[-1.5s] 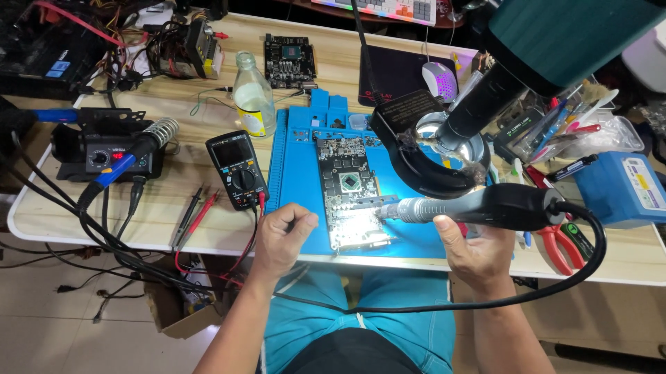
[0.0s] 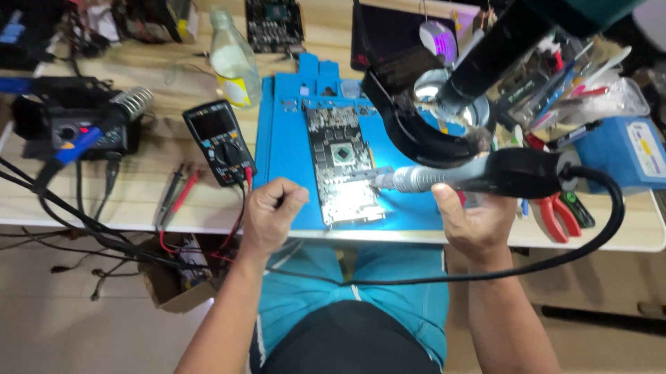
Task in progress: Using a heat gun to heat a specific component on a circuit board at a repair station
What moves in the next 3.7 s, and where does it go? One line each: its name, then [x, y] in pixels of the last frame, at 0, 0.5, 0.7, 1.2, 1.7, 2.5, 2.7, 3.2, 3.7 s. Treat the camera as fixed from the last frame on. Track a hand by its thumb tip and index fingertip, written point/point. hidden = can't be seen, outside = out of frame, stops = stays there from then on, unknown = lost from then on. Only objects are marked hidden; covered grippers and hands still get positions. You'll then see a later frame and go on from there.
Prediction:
black and gray heat gun: [481, 173] [473, 177] [474, 176] [473, 176] [472, 178] [471, 182] [469, 182] [470, 180] [484, 183]
right hand: [442, 188]/[453, 165] [431, 186]/[442, 166] [434, 188]/[441, 170] [431, 189]/[441, 172] [429, 188]/[438, 172] [431, 193]/[443, 175] [430, 194]/[440, 178] [431, 190]/[440, 176] [446, 191]/[452, 181]

